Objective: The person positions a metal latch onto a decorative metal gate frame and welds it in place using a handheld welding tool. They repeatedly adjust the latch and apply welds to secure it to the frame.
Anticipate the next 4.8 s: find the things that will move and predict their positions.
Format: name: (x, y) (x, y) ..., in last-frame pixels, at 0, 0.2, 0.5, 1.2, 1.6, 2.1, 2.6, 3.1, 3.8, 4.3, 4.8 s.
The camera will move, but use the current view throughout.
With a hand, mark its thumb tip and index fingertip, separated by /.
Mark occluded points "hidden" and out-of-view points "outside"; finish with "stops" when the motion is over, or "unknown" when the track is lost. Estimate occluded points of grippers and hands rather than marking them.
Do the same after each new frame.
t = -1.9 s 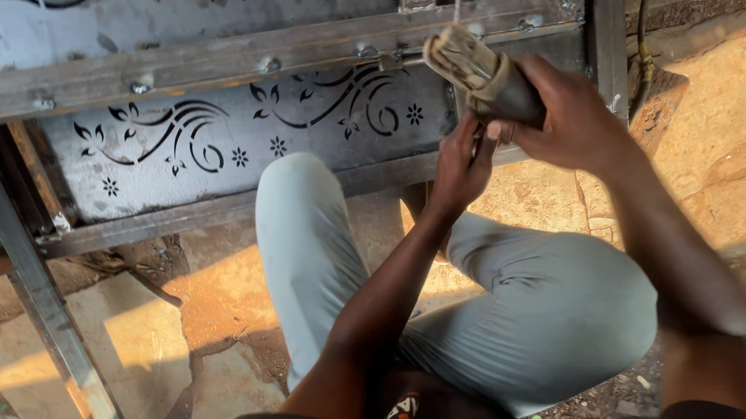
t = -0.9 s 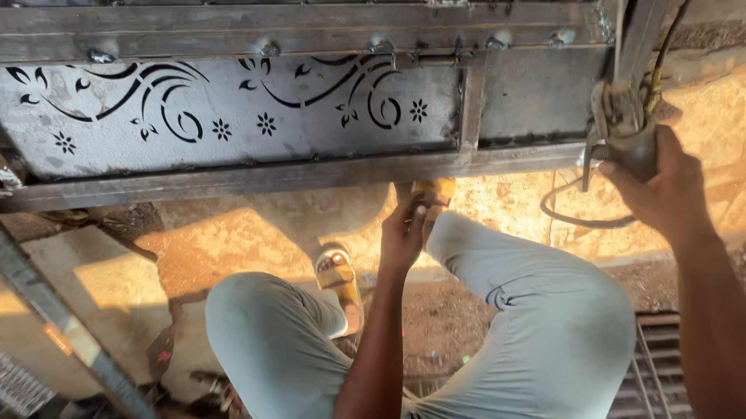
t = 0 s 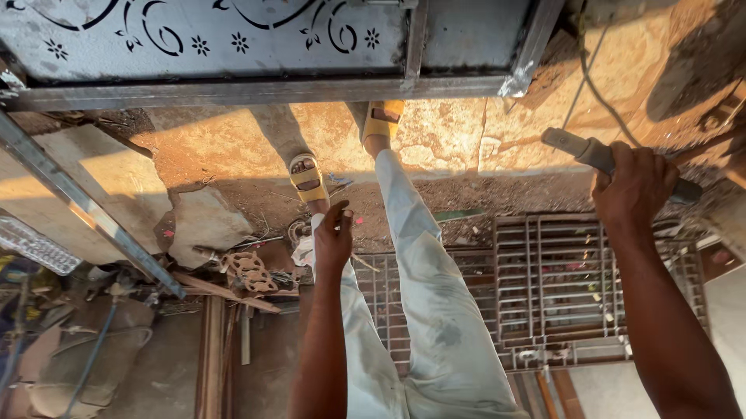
welding electrode holder with rod: (597, 155) (530, 113) (379, 115) (334, 88) (327, 83) (331, 76) (333, 71) (334, 70) (332, 67) stops
left hand: (348, 211)/(345, 202) (366, 196)/(363, 185) (390, 162)/(373, 143) (357, 95)/(344, 97) (357, 81)/(334, 88) (360, 77)/(340, 81) (365, 71)/(343, 77) (367, 69)/(344, 77) (366, 66)/(343, 73) stops
right hand: (598, 177)/(612, 159) (529, 133)/(541, 103) (391, 128)/(383, 97) (342, 109)/(328, 81) (331, 100)/(317, 74) (338, 94)/(336, 66) (338, 93)/(336, 63) (338, 94)/(335, 64) (334, 93)/(334, 65) (334, 91)/(334, 62) (336, 89)/(338, 58)

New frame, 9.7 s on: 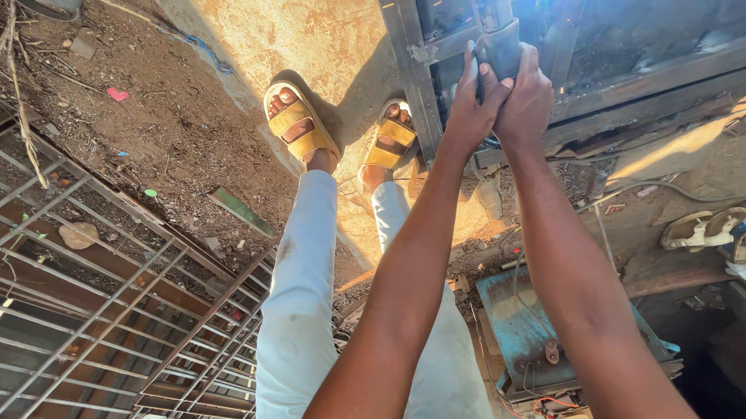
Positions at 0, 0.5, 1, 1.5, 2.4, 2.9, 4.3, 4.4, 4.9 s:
welding electrode holder with rod: (500, 35) (500, 34) (501, 33) (500, 34) (503, 35) (503, 35) (504, 34) (503, 34) (496, 57)
left hand: (508, 81)/(467, 41) (509, 81)/(469, 40) (509, 81)/(471, 41) (509, 83)/(471, 40) (510, 81)/(471, 41) (510, 81)/(470, 40) (511, 83)/(471, 42) (511, 82)/(471, 41) (513, 101)/(471, 58)
right hand: (482, 61)/(516, 42) (484, 60)/(515, 46) (485, 62)/(517, 43) (486, 63)/(518, 42) (486, 61)/(515, 44) (485, 61)/(516, 44) (486, 64)/(516, 48) (487, 66)/(519, 48) (486, 84)/(514, 66)

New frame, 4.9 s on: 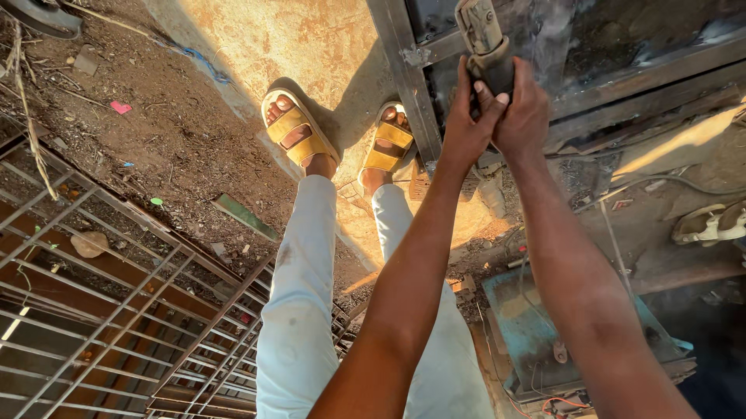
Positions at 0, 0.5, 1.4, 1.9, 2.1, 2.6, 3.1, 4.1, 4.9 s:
welding electrode holder with rod: (488, 52) (472, 105) (436, 131) (457, 125) (467, 104) (487, 85) (490, 85) (493, 87) (496, 87)
left hand: (507, 95)/(464, 54) (487, 147)/(451, 111) (464, 160)/(436, 140) (486, 149)/(458, 130) (498, 138)/(463, 111) (514, 117)/(475, 90) (515, 115)/(475, 89) (505, 125)/(477, 102) (506, 118)/(478, 98)
right hand: (478, 79)/(506, 60) (461, 132)/(486, 117) (441, 161)/(461, 139) (459, 154)/(479, 130) (468, 142)/(492, 116) (480, 123)/(505, 97) (480, 121)/(506, 99) stops

